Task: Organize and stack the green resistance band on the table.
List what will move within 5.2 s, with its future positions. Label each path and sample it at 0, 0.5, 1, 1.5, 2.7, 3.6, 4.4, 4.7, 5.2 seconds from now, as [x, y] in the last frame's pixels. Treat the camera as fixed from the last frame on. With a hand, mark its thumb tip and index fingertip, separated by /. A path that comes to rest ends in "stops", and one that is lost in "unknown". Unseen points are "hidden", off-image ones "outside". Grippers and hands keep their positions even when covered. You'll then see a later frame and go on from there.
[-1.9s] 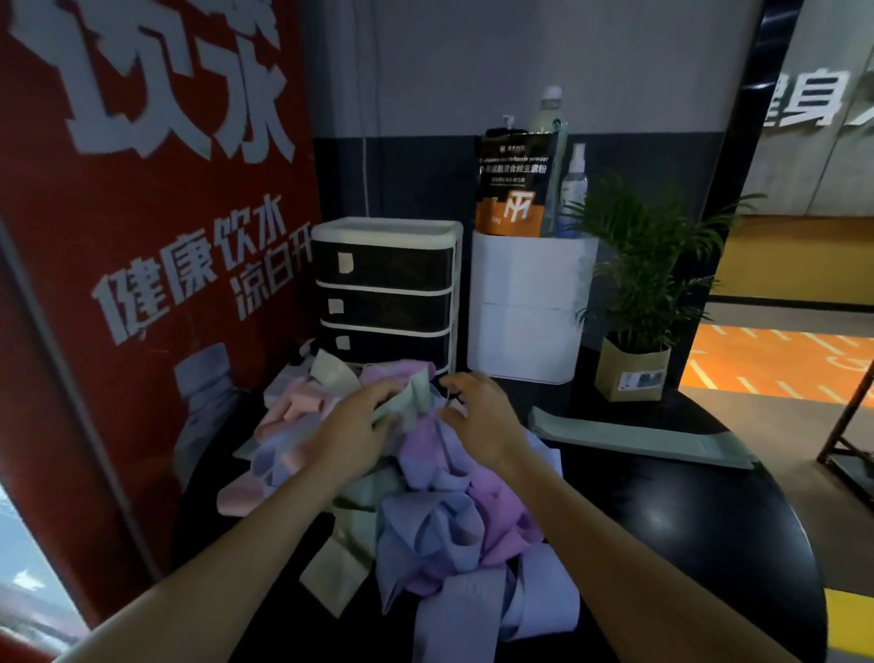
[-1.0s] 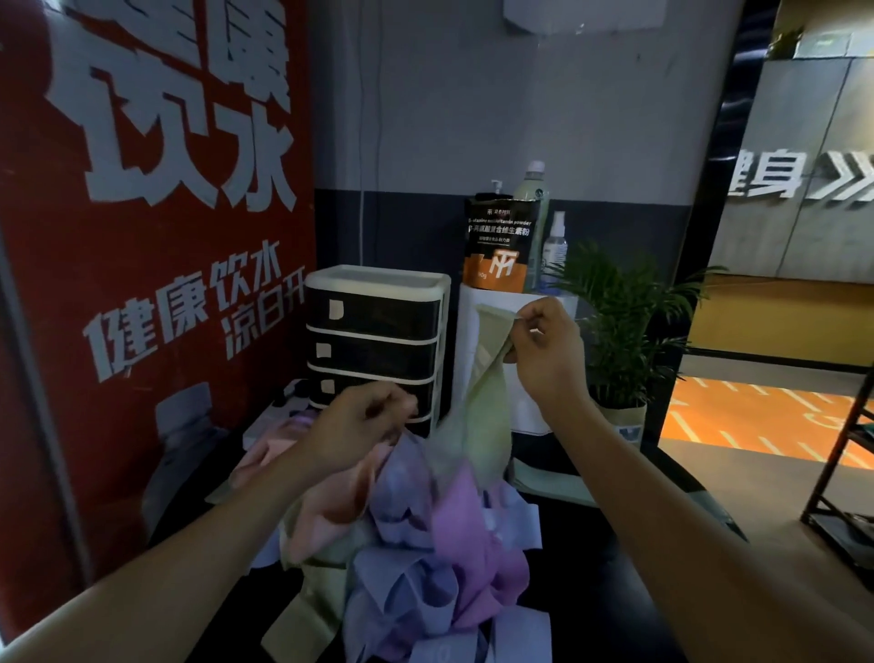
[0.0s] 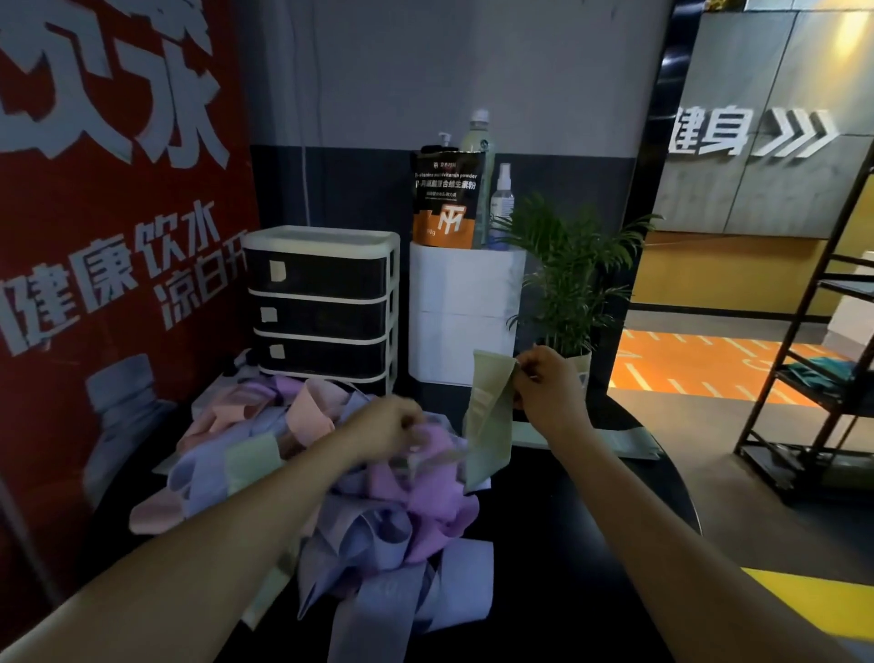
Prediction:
green resistance band: [488, 417] [467, 420] [448, 391] [471, 395] [472, 394] [498, 371] [550, 404] [561, 401] [560, 426]
bright purple resistance band: [430, 472] [348, 383] [392, 476] stops
left hand: [425, 433]/[422, 439] [288, 291]/[293, 292] [383, 371]/[391, 353] [406, 438]/[410, 434] [458, 290]/[457, 279] [468, 412]/[469, 393] [479, 437]/[478, 416] [480, 390]/[471, 381] [488, 402]/[475, 396]
right hand: [516, 368]/[514, 371] [504, 367]/[497, 362] [481, 325]/[482, 327] [519, 332]/[518, 335] [485, 295]/[487, 289] [579, 239]/[570, 246] [648, 355]/[643, 359] [664, 389]/[660, 395] [651, 419]/[651, 422]

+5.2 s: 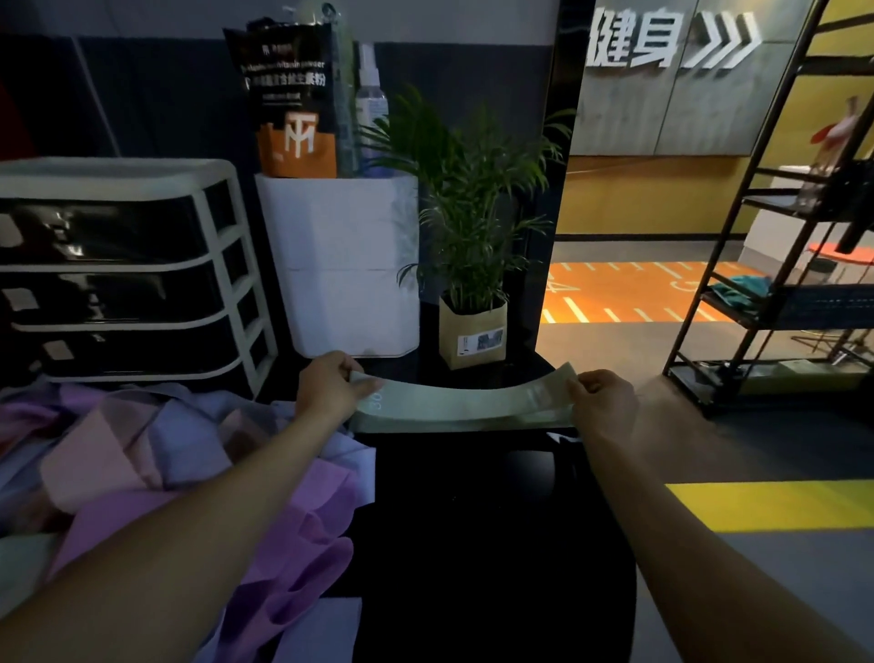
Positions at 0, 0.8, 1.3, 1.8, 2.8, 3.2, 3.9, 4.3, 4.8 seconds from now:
green resistance band: [464, 406] [455, 412] [458, 411] [459, 413] [406, 481] stops
green resistance band: [23, 567] [23, 567] [23, 567] [23, 567] [23, 567] outside outside outside [79, 427]
bright purple resistance band: [116, 526] [116, 526] [116, 526] [116, 526] [116, 526] [94, 556] [224, 544] stops
left hand: [379, 381]/[360, 377] [366, 432]/[356, 381] [368, 420]/[356, 382] [364, 422]/[357, 388] [45, 528]/[90, 501] outside outside outside outside
right hand: [575, 379]/[575, 382] [446, 428]/[446, 404] [452, 423]/[446, 411] [453, 425]/[447, 411] [140, 539]/[163, 492] [33, 604]/[61, 532] [43, 446]/[57, 430] outside [87, 301]/[49, 306]

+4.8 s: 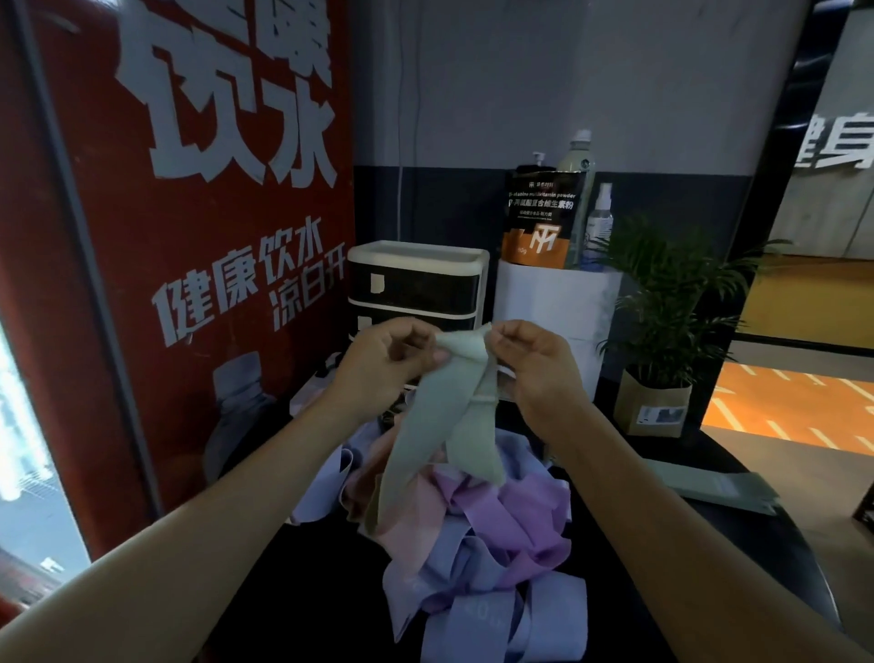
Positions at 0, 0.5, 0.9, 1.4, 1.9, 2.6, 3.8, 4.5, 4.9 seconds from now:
green resistance band: [457, 403] [518, 386] [538, 379] [569, 403] [566, 419] [488, 400] [533, 436] [652, 454] [648, 472]
left hand: [445, 355]/[446, 341] [462, 377]/[460, 351] [526, 350]/[522, 349] [557, 299]/[549, 307] [540, 305]/[550, 308] [462, 294]/[473, 293] [441, 377]/[447, 377] [561, 406]/[548, 415] [560, 429]/[551, 436]
right hand: [487, 336]/[483, 336] [530, 309]/[527, 308] [551, 324]/[551, 313] [590, 314]/[592, 319] [586, 344]/[568, 320] [504, 467]/[510, 409] [641, 472]/[633, 463] [769, 459]/[772, 454] [768, 476]/[766, 470]

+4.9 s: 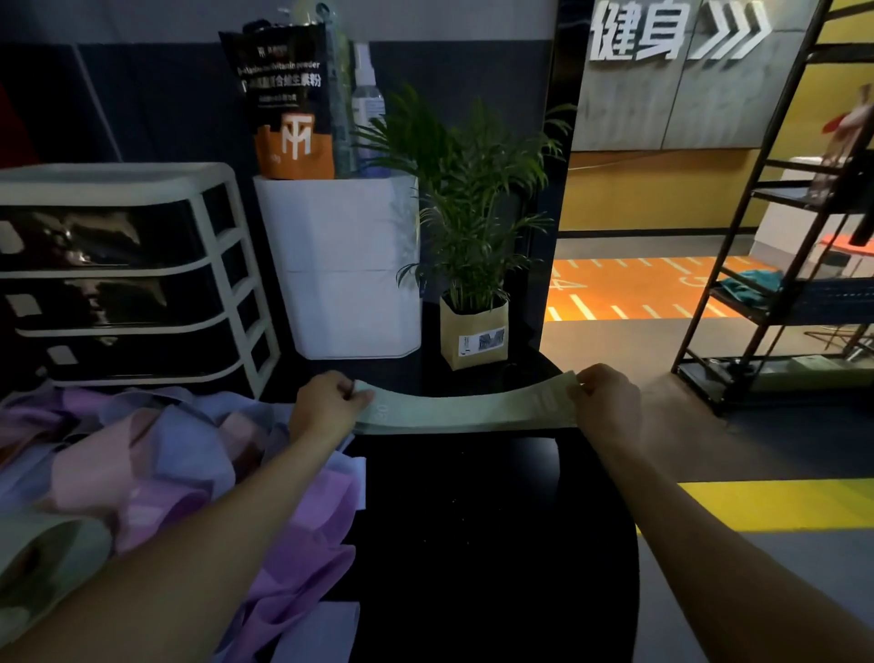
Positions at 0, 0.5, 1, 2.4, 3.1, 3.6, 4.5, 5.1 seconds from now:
green resistance band: [467, 411] [458, 412] [461, 411] [454, 440] stops
green resistance band: [48, 563] [48, 563] [48, 563] [48, 563] [54, 597] [16, 610] outside [76, 361]
left hand: [366, 386]/[350, 400] [359, 407]/[351, 385] [369, 428]/[357, 382] [216, 445]/[234, 426] [26, 582]/outside outside outside outside
right hand: [579, 386]/[578, 379] [476, 408]/[476, 387] [441, 425]/[432, 407] [324, 449]/[320, 424] [105, 559]/[113, 502] outside outside outside/[20, 193]

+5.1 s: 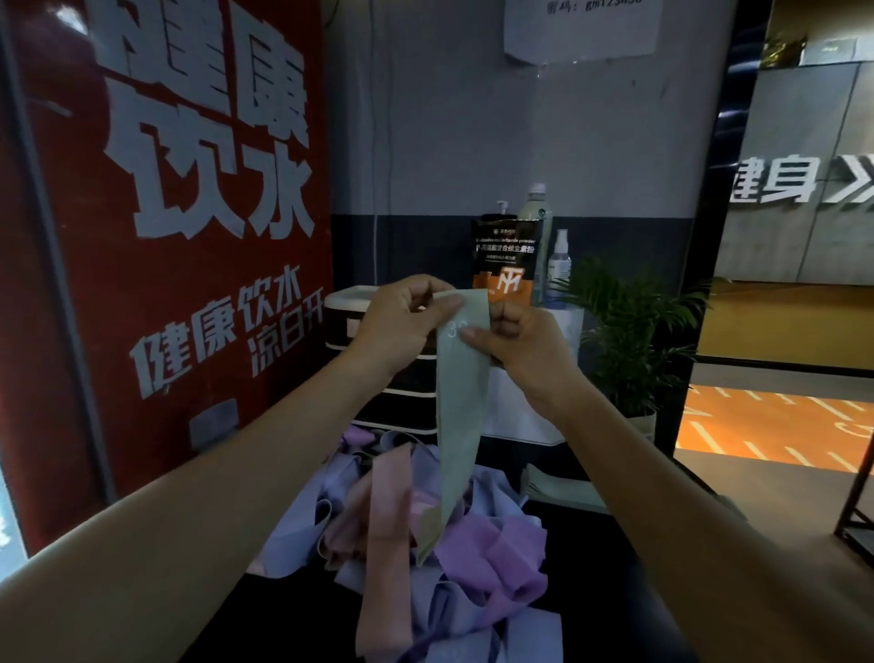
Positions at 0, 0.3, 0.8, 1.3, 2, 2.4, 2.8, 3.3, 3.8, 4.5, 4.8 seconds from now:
green resistance band: [460, 403] [491, 387] [543, 418] [618, 488] [613, 502] [616, 500] [620, 502] [626, 504] [629, 505] [648, 504] [648, 504]
pink resistance band: [388, 554] [388, 554] [388, 554] [388, 554] [388, 554] [388, 554] [388, 554] [388, 554] [388, 554] [388, 554] [379, 537]
left hand: [457, 298]/[461, 299] [452, 276]/[457, 281] [447, 368]/[453, 366] [527, 446]/[524, 444] [530, 476]/[522, 470] [539, 486]/[530, 469] [543, 500]/[530, 460] [532, 492]/[528, 463] [536, 491]/[528, 464] [387, 449]/[395, 435] [323, 472]/[299, 446]
right hand: [461, 332]/[466, 325] [491, 442]/[491, 420] [632, 477]/[633, 472] [719, 480]/[724, 478] [734, 511]/[725, 505] [637, 488]/[644, 459] [572, 501]/[575, 456] [575, 505]/[571, 472] [576, 499]/[574, 466] [451, 469]/[450, 461] [385, 472]/[396, 440]

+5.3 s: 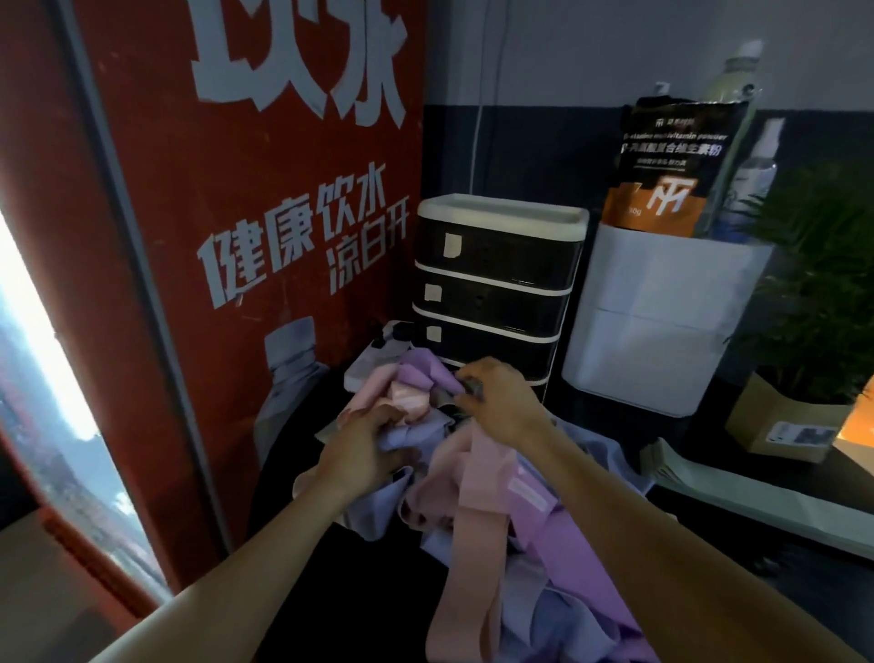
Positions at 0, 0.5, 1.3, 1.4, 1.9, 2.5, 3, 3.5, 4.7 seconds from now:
green resistance band: hidden [443, 392] [565, 364] [568, 409] [570, 421] [608, 387] [641, 363] [598, 388] [577, 420]
lavender resistance band: hidden hidden [635, 519] [640, 617] outside stops
left hand: [425, 454]/[404, 418] [417, 457]/[390, 407] [538, 386]/[534, 358] [585, 453]/[560, 393] [567, 414]/[547, 406] [530, 327]/[542, 286] [542, 202]/[549, 212] [467, 291]/[481, 292] [454, 335]/[458, 338]
right hand: [457, 393]/[459, 383] [468, 393]/[456, 393] [624, 361]/[609, 348] [632, 400]/[613, 389] [657, 415]/[644, 419] [689, 366]/[696, 384] [672, 380]/[676, 367] [740, 408]/[769, 444] [721, 406]/[739, 437]

